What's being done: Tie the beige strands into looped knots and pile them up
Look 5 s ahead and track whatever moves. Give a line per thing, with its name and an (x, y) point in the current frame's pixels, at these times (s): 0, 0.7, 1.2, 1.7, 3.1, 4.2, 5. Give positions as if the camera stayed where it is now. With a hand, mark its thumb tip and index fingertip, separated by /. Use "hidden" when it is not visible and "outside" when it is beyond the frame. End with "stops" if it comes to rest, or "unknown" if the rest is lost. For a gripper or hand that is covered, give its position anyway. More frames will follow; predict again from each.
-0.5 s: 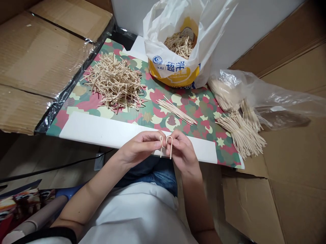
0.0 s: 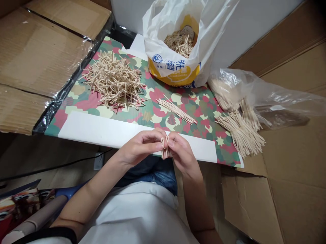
beige strand: (165, 144) (163, 151) (164, 150) (166, 143) (163, 146) (167, 135) (167, 140)
left hand: (166, 147)/(168, 150) (164, 155)/(167, 156) (164, 153)/(165, 156) (167, 144)/(166, 145) (165, 144)/(163, 148) (164, 138)/(166, 138) (169, 140)/(164, 145)
right hand: (168, 140)/(168, 148) (169, 148)/(168, 155) (164, 149)/(165, 152) (169, 143)/(170, 147) (167, 145)/(169, 149) (167, 137)/(171, 140) (169, 141)/(170, 147)

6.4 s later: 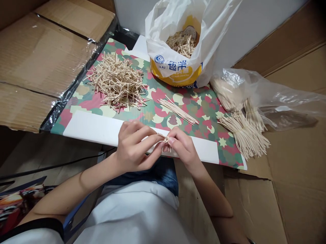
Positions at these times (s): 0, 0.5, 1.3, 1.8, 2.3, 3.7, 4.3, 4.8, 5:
beige strand: (166, 140) (166, 139) (165, 142) (163, 145) (162, 143) (163, 155) (163, 170) (164, 158) (167, 158)
left hand: (160, 142)/(163, 140) (160, 143)/(161, 140) (163, 142)/(164, 141) (161, 142)/(161, 144) (160, 145)/(161, 143) (159, 154)/(160, 157) (154, 169)/(152, 174) (163, 159)/(158, 166) (166, 158)/(162, 165)
right hand: (168, 139)/(167, 145) (169, 139)/(168, 145) (167, 142)/(166, 148) (163, 144)/(164, 152) (165, 143)/(166, 149) (163, 157)/(166, 159) (168, 171)/(173, 174) (175, 155)/(174, 147) (170, 161)/(171, 155)

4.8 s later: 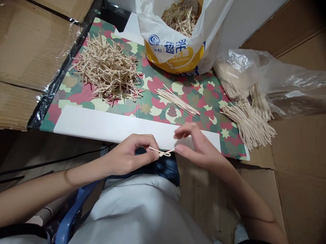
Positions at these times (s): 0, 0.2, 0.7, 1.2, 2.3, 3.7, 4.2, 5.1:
beige strand: (162, 153) (165, 153) (163, 155) (163, 160) (164, 179) (171, 157) (169, 147) (169, 141)
left hand: (160, 154)/(156, 162) (164, 153)/(160, 161) (163, 156)/(158, 163) (164, 163)/(159, 168) (162, 183)/(154, 184) (157, 153)/(165, 155) (162, 147)/(167, 144) (160, 140)/(164, 140)
right hand: (173, 150)/(173, 141) (169, 156)/(169, 149) (171, 158)/(171, 150) (168, 163)/(177, 167) (176, 180)/(184, 191) (184, 156)/(178, 160) (172, 153)/(172, 155) (181, 142)/(174, 151)

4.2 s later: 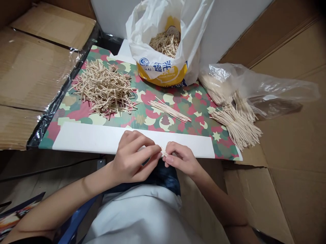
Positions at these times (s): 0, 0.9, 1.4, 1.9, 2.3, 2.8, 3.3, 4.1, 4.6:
beige strand: (164, 154) (164, 148) (165, 146) (166, 151) (167, 157) (167, 159) (166, 162) (167, 157) (164, 156)
left hand: (157, 154)/(161, 151) (155, 149)/(158, 148) (159, 150)/(161, 147) (161, 154)/(163, 153) (161, 158)/(163, 158) (164, 164)/(167, 158) (161, 164)/(165, 161) (161, 160)/(161, 163) (157, 159)/(157, 161)
right hand: (166, 159)/(167, 162) (174, 149)/(169, 158) (168, 151)/(164, 158) (168, 152)/(162, 157) (179, 154)/(176, 158) (168, 161)/(168, 166) (168, 163)/(170, 171) (170, 151)/(171, 161) (165, 157)/(170, 165)

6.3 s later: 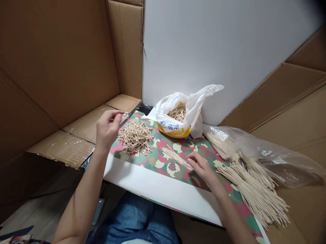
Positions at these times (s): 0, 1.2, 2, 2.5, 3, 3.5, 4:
beige strand: hidden (181, 157) (180, 152) (178, 150) (179, 151) (178, 149) (181, 150)
left hand: (123, 114)/(126, 114) (179, 154)/(177, 159) (181, 147)/(183, 150) (179, 144)/(179, 148) (180, 147)/(181, 150) (176, 144)/(176, 145) (177, 148)/(177, 149)
right hand: (188, 157)/(188, 162) (184, 158)/(186, 161) (181, 153)/(179, 156) (178, 152)/(175, 155) (179, 154)/(179, 156) (183, 153)/(182, 158) (188, 149)/(188, 153)

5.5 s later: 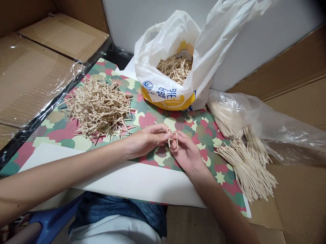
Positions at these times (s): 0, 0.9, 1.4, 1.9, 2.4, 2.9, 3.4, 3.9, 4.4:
beige strand: (172, 138) (172, 140) (168, 144) (166, 148) (167, 149) (170, 148) (174, 144) (172, 140) (171, 141)
left hand: (173, 137)/(171, 138) (175, 139)/(172, 142) (166, 144)/(165, 147) (167, 151)/(162, 153) (170, 150)/(166, 154) (173, 147)/(171, 147) (172, 148)/(172, 146) (170, 142)/(170, 146) (172, 141)/(171, 144)
right hand: (175, 136)/(176, 140) (173, 140)/(174, 146) (172, 146)/(172, 153) (170, 150)/(172, 157) (168, 150)/(171, 151) (171, 148)/(175, 152) (174, 145)/(177, 149) (179, 141)/(179, 141) (172, 143)/(171, 146)

